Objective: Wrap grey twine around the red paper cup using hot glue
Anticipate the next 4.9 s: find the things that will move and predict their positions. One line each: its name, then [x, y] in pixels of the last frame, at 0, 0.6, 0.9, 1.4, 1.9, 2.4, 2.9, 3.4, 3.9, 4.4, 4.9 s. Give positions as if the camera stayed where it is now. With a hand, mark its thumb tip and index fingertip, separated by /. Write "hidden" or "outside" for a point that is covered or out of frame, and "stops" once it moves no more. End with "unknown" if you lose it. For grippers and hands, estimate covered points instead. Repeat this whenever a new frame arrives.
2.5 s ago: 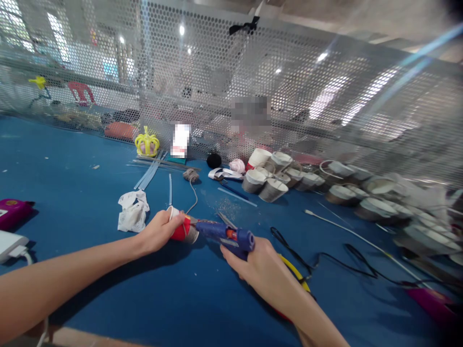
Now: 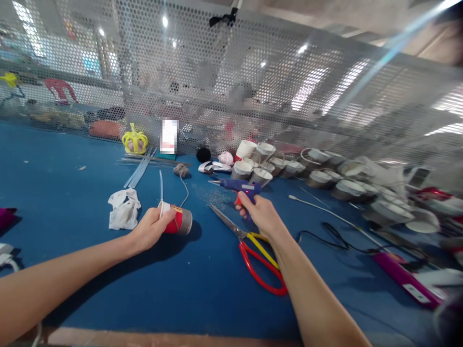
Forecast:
red paper cup: [176, 220] [178, 223] [185, 238] [184, 237] [186, 243] [185, 243] [184, 241] [183, 238] [181, 236] [174, 217] [175, 217]
blue hot glue gun: [240, 188] [231, 198] [245, 206] stops
grey twine: [186, 188] [186, 188] [181, 191] [197, 190] [196, 192] [190, 194] [187, 195] [186, 194] [186, 194] [184, 189] [185, 189]
left hand: [176, 209]/[172, 227] [177, 217]/[173, 236] [182, 239]/[174, 257] [184, 225]/[174, 242] [187, 230]/[179, 249] [184, 235]/[171, 255] [181, 235]/[170, 257] [180, 227]/[169, 249] [179, 215]/[181, 230] [171, 205]/[175, 208] [174, 208]/[179, 211]
right hand: [239, 193]/[240, 204] [228, 197]/[227, 208] [191, 203]/[176, 225] [201, 202]/[201, 210] [203, 201]/[203, 210] [194, 209]/[197, 218] [189, 214]/[193, 225] [186, 216]/[193, 226] [187, 213]/[191, 225] [187, 218]/[188, 210] [188, 221]/[188, 211]

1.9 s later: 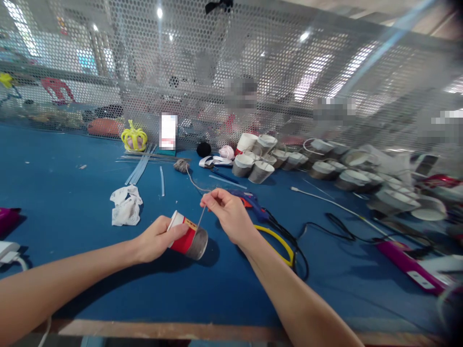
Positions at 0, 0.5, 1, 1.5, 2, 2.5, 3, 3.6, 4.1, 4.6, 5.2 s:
red paper cup: [188, 237] [187, 237] [186, 235] [185, 232] [184, 230] [176, 212] [177, 212] [178, 212] [177, 214] [181, 213] [182, 222]
grey twine: [197, 187] [191, 189] [189, 190] [187, 190] [187, 189] [185, 184] [186, 184] [186, 184] [186, 184] [186, 183] [182, 181]
left hand: [189, 224]/[181, 243] [186, 230]/[174, 249] [183, 229]/[173, 251] [182, 222]/[172, 244] [180, 210]/[183, 224] [173, 201]/[176, 203] [175, 203]/[181, 206] [178, 206]/[186, 205] [177, 205]/[183, 208] [185, 219]/[193, 217] [189, 216]/[190, 219]
right hand: [204, 195]/[204, 204] [196, 203]/[198, 212] [191, 209]/[195, 219] [188, 210]/[195, 220] [188, 208]/[193, 219] [189, 213]/[189, 205] [190, 215]/[189, 205] [190, 214]/[191, 209] [190, 217]/[189, 207] [193, 204]/[192, 200] [197, 209]/[183, 199]

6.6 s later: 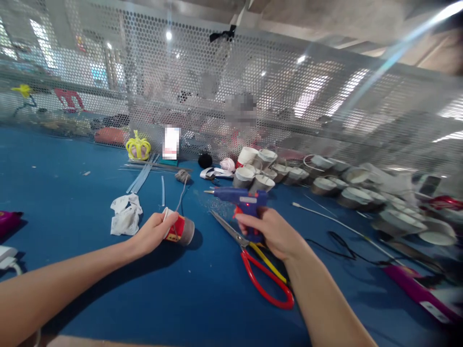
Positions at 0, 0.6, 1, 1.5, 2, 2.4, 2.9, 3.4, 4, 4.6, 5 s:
blue hot glue gun: [242, 201] [216, 230] [216, 232] [212, 241] [211, 243] [218, 233] [212, 242] [212, 243] [214, 242] [221, 229] [220, 228]
right hand: [237, 214]/[240, 219] [215, 240]/[225, 250] [215, 241]/[222, 252] [216, 247]/[217, 256] [217, 248]/[220, 258] [219, 241]/[225, 251] [216, 248]/[219, 258] [217, 248]/[219, 257] [219, 248]/[221, 256] [221, 235]/[223, 243] [222, 236]/[221, 243]

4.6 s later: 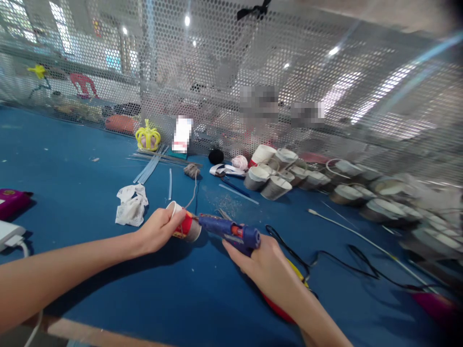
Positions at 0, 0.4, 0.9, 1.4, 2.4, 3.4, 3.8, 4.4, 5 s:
blue hot glue gun: [231, 231] [231, 231] [226, 240] [221, 246] [225, 246] [234, 231] [235, 231] [228, 243] [227, 247]
left hand: [185, 212]/[186, 230] [185, 212]/[186, 230] [185, 205]/[190, 224] [186, 202]/[188, 222] [187, 204]/[188, 224] [188, 216]/[180, 237] [188, 215]/[179, 236] [189, 205]/[192, 226] [189, 204]/[188, 224]
right hand: [230, 238]/[232, 246] [232, 238]/[230, 246] [227, 247]/[235, 259] [227, 251]/[229, 262] [230, 253]/[231, 263] [231, 241]/[245, 257] [229, 241]/[246, 256] [230, 251]/[236, 263] [231, 254]/[234, 264]

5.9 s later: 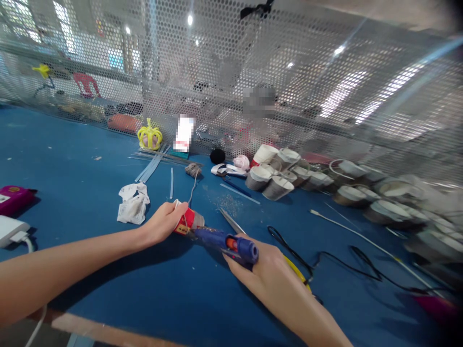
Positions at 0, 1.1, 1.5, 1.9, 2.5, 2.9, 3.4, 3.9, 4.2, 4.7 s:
red paper cup: [188, 220] [192, 231] [194, 241] [192, 238] [196, 249] [193, 246] [195, 249] [196, 250] [194, 248] [193, 245]
blue hot glue gun: [228, 245] [243, 206] [254, 213] stops
grey twine: [194, 188] [194, 188] [199, 190] [214, 189] [207, 197] [208, 196] [204, 200] [200, 199] stops
left hand: [191, 203]/[191, 223] [191, 217]/[191, 238] [193, 230]/[179, 248] [195, 219]/[193, 236] [198, 229]/[192, 249] [196, 226]/[189, 245] [198, 230]/[192, 250] [197, 235]/[185, 260] [192, 237]/[180, 260] [191, 231]/[178, 255]
right hand: [231, 252]/[237, 263] [239, 205]/[241, 218] [189, 209]/[189, 213] [218, 200]/[218, 209] [217, 201]/[218, 211] [220, 202]/[220, 212] [217, 202]/[218, 212] [209, 209]/[212, 219] [204, 212]/[207, 223] [197, 218]/[203, 229]

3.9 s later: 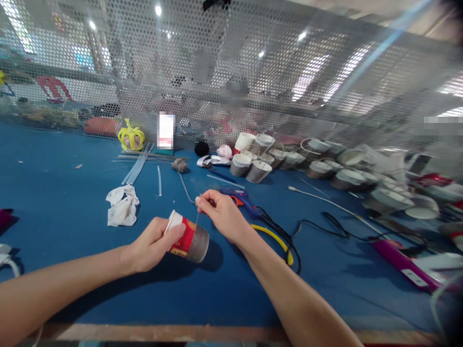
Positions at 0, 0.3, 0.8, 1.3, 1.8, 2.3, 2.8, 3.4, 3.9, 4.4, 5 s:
red paper cup: [187, 238] [186, 237] [185, 234] [180, 222] [173, 209] stops
grey twine: [187, 192] [186, 190] [185, 190] [185, 189] [181, 184] stops
left hand: [187, 225]/[179, 249] [183, 227]/[174, 251] [181, 222]/[172, 247] [174, 200]/[179, 215] [172, 200]/[180, 201] [174, 200]/[182, 201] [174, 201]/[182, 203] [174, 202]/[184, 203] [173, 201]/[181, 202] [177, 203]/[187, 200] [178, 206]/[187, 201]
right hand: [196, 199]/[200, 209] [193, 203]/[197, 213] [187, 210]/[193, 219] [188, 209]/[190, 216] [185, 209]/[186, 202] [187, 213]/[187, 202] [187, 213]/[187, 205] [188, 213]/[188, 206] [188, 216]/[186, 204] [188, 211]/[190, 206] [189, 211]/[192, 208]

